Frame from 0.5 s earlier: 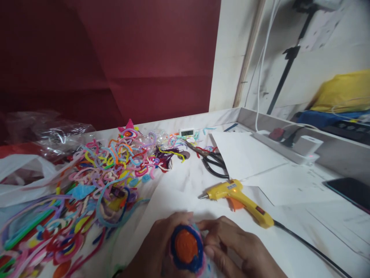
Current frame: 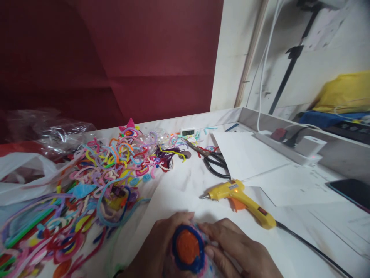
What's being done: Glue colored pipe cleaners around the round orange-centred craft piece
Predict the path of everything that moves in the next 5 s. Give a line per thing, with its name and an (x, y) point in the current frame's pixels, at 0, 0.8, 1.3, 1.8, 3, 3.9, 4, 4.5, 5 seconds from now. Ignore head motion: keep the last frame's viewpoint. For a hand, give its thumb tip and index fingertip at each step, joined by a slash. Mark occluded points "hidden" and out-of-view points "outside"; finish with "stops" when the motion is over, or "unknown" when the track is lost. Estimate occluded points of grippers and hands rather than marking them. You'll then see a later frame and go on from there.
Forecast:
round orange-centred craft piece: (188, 249) (188, 248) (188, 248) (188, 249) (187, 252) (188, 256) stops
left hand: (194, 272)/(188, 218) (193, 273)/(188, 217) outside/(186, 214) (197, 275)/(191, 228) (192, 268)/(189, 223) outside/(190, 227) outside/(193, 227) (201, 271)/(194, 226) outside/(197, 229)
right hand: (209, 250)/(195, 228) (208, 241)/(190, 233) unknown

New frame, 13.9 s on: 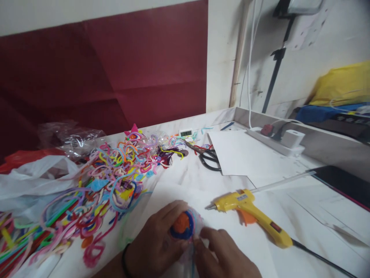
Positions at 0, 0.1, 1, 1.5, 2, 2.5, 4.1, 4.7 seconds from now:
light blue pipe cleaner: hidden hidden (187, 262) (190, 249) (188, 248) (191, 243) (195, 225) (189, 238)
left hand: (188, 244)/(190, 208) (189, 246)/(191, 210) (190, 247)/(193, 211) (180, 247)/(192, 208) (201, 269)/(193, 210) (180, 241)/(193, 209) (184, 232)/(188, 204) (187, 243)/(193, 221)

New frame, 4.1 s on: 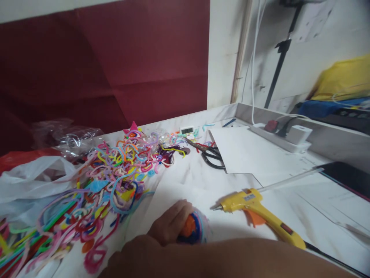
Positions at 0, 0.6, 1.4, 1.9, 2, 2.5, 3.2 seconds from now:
light blue pipe cleaner: (201, 226) (197, 243) hidden hidden hidden hidden hidden
left hand: (189, 233)/(193, 205) (193, 246)/(199, 223) (193, 252)/(184, 205) (197, 254)/(184, 203) (198, 259)/(185, 205) (199, 255)/(188, 207) (188, 243)/(195, 209)

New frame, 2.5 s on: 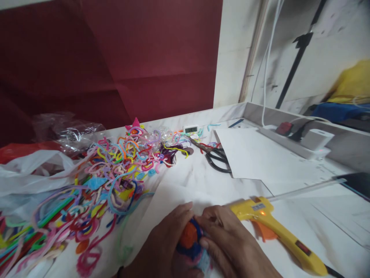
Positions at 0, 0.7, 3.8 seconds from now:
yellow hot glue gun: (268, 220) (268, 220) (255, 207)
left hand: (200, 270)/(190, 214) (188, 253)/(197, 217) (188, 268)/(197, 219)
right hand: (202, 239)/(190, 224) (202, 237)/(197, 237) (264, 227)/(254, 211)

